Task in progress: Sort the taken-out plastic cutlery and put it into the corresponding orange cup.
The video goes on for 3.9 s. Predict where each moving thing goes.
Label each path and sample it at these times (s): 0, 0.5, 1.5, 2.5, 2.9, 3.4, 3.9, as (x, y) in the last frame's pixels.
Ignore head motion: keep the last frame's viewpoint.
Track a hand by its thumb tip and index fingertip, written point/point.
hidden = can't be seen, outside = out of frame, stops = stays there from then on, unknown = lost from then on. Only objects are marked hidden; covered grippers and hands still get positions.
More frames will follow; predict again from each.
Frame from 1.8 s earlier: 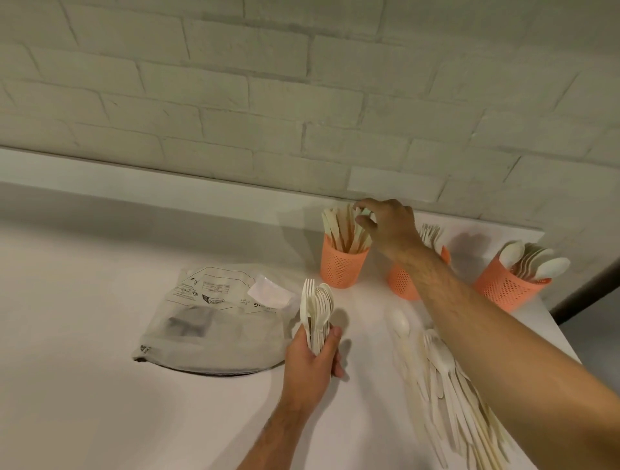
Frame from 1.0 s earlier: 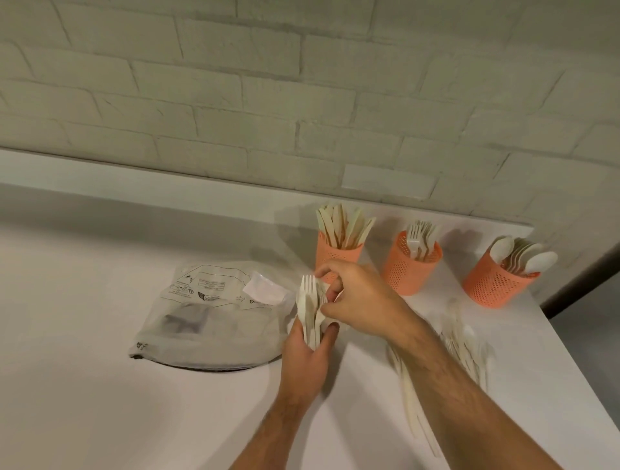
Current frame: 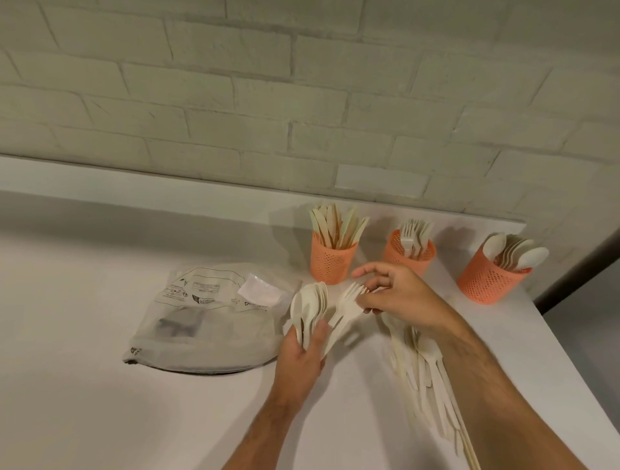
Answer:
bunch of white plastic spoons: (308, 312) (303, 311) (358, 298) (358, 293) (341, 303) (334, 305) (353, 310)
small stack of white plastic forks: (345, 310) (339, 310) (397, 278) (399, 294) (430, 209) (405, 232) hidden
left hand: (330, 317)/(331, 328) (318, 318)/(319, 339) (383, 315)/(379, 324) (377, 302)/(381, 322) (355, 313)/(349, 332) (352, 313)/(344, 335) (368, 323)/(365, 323)
right hand: (358, 304)/(350, 278) (359, 308)/(349, 275) (401, 254)/(396, 236) (414, 280)/(412, 259) (439, 188)/(440, 166) (398, 214)/(393, 201) (337, 308)/(350, 302)

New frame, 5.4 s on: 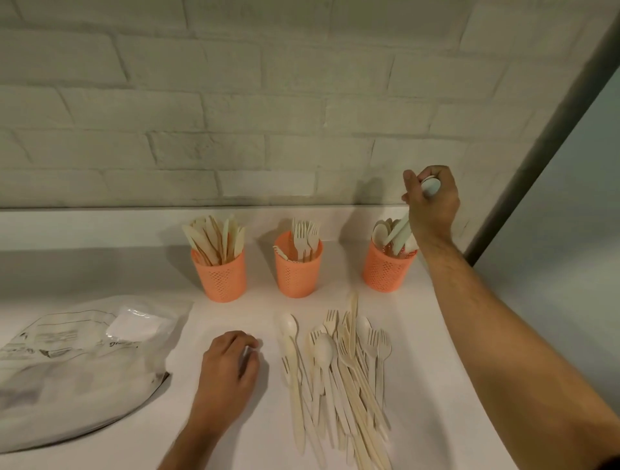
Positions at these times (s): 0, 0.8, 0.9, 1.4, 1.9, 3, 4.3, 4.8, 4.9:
bunch of mixed white plastic cutlery: (318, 378) (318, 378) (318, 378) (318, 378) (315, 380) (290, 361) (160, 306) (136, 290) (158, 300)
handful of white plastic knives and other cutlery: hidden hidden hidden (360, 373) (364, 367) (380, 378) (241, 326) (244, 308) (248, 296)
left hand: (251, 351)/(259, 349) (253, 353)/(258, 355) (253, 352)/(259, 354) (323, 366)/(292, 367) (318, 379)/(310, 384) (289, 354)/(289, 344) (189, 304)/(175, 293) (170, 293)/(170, 290) (189, 300)/(186, 297)
right hand: (408, 173)/(420, 180) (396, 231)/(397, 221) (389, 230)/(401, 211) (388, 297)/(402, 318) (364, 334)/(378, 332) (374, 384)/(371, 381) (206, 371)/(222, 346) (219, 334)/(232, 336) (218, 320)/(233, 319)

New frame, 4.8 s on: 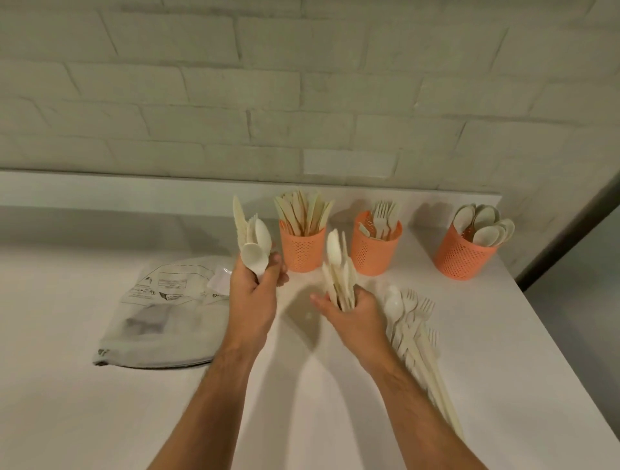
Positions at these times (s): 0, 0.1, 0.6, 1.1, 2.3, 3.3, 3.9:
bunch of mixed white plastic cutlery: (254, 247) (268, 258) (276, 293) (300, 296) (300, 296) (301, 293) (304, 292)
handful of white plastic knives and other cutlery: (340, 274) (350, 262) (341, 281) (320, 291) (324, 300) (332, 300) (341, 302)
left hand: (276, 254)/(277, 251) (290, 262)/(287, 259) (301, 298)/(300, 304) (310, 291)/(327, 286) (320, 296)/(330, 281) (319, 292)/(323, 280) (328, 293)/(331, 281)
right hand: (312, 296)/(324, 299) (314, 282)/(330, 283) (315, 294)/(322, 296) (314, 284)/(304, 289) (324, 304)/(327, 294) (324, 299)/(320, 302) (318, 312)/(312, 299)

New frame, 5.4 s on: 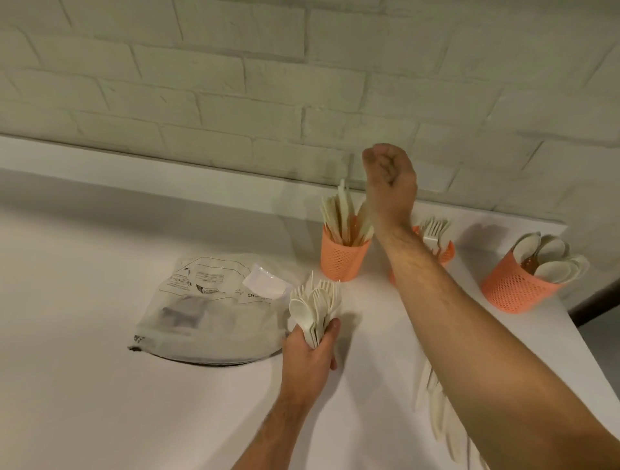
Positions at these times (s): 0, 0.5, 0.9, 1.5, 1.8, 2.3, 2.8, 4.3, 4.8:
bunch of mixed white plastic cutlery: (315, 310) (313, 316) (312, 312) (313, 309) (314, 312) (319, 320) (321, 314) (341, 305) (343, 306)
white plastic knife: hidden (317, 289) (365, 197) hidden hidden hidden hidden hidden hidden
several white plastic forks: hidden hidden hidden hidden (336, 301) (332, 314) (357, 309) (442, 231) (431, 242)
left hand: (332, 322)/(329, 344) (331, 324)/(335, 340) (330, 322)/(330, 341) (331, 319)/(328, 340) (334, 320)/(334, 337) (348, 339)/(337, 347) (342, 324)/(341, 345) (356, 319)/(348, 334) (358, 322)/(351, 336)
right hand: (369, 155)/(370, 155) (319, 283)/(311, 278) (397, 161)/(391, 150) (336, 258)/(332, 252) (347, 291)/(333, 278) (332, 292)/(331, 288) (362, 296)/(366, 286) (432, 223)/(437, 208) (422, 258)/(427, 245)

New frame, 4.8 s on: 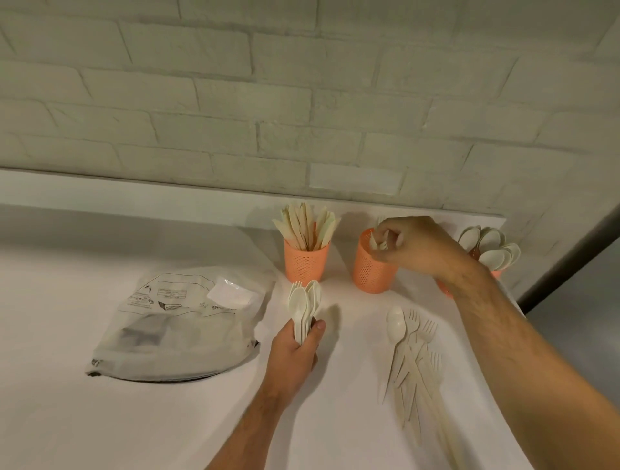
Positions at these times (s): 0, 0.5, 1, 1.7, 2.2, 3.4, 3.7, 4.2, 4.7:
bunch of mixed white plastic cutlery: (304, 308) (302, 305) (300, 305) (304, 313) (317, 315) (314, 307) (312, 307) (368, 298) (514, 216)
pair of white plastic forks: hidden (317, 295) (326, 294) (309, 326) (307, 300) (368, 232) hidden hidden hidden
left hand: (320, 323)/(313, 337) (311, 315)/(315, 327) (311, 314)/(314, 332) (326, 333)/(321, 327) (326, 334)/(325, 328) (323, 325)/(321, 332) (323, 322)/(318, 333) (376, 329)/(372, 320) (341, 344)/(354, 338)
right hand: (374, 257)/(377, 243) (357, 237)/(357, 227) (342, 276)/(333, 269) (301, 295)/(293, 281) (308, 263)/(303, 261) (374, 224)/(356, 210) (355, 231)/(347, 216) (357, 289)/(365, 268) (515, 199)/(527, 184)

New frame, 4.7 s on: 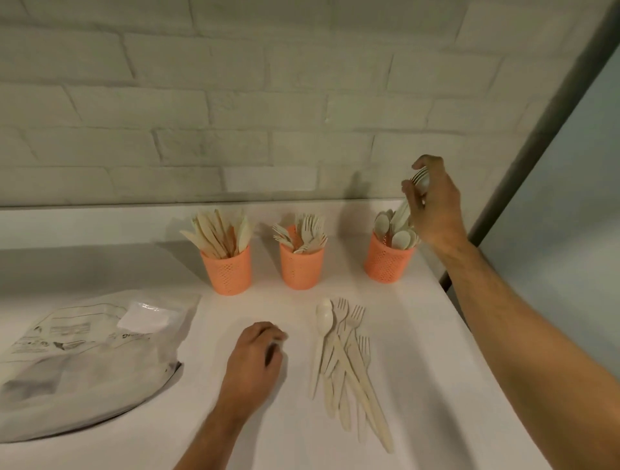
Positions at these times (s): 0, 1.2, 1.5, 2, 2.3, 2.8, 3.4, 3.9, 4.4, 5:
bunch of white plastic forks and spoon: (333, 344) (337, 331) (341, 322) (339, 329) (343, 336) (342, 290) (268, 312) (269, 317) (273, 328) (268, 331)
bunch of white plastic knives and fork: (363, 388) (367, 357) (374, 357) (383, 347) (406, 339) (381, 271) (348, 302) (329, 301) (309, 315) (308, 322)
left hand: (274, 347)/(286, 339) (341, 347)/(327, 337) (334, 349)/(325, 327) (323, 356)/(312, 337) (320, 356)/(317, 342) (334, 321)/(337, 308) (299, 317)/(297, 313) (291, 316)/(293, 317) (299, 318)/(307, 316) (297, 322)/(299, 311)
right hand: (409, 183)/(416, 168) (363, 380)/(382, 375) (382, 380)/(393, 373) (396, 367)/(392, 365) (388, 341)/(397, 363) (356, 273)/(356, 260) (316, 302)/(334, 317) (313, 304)/(317, 317) (305, 327)/(298, 321) (298, 333)/(293, 324)

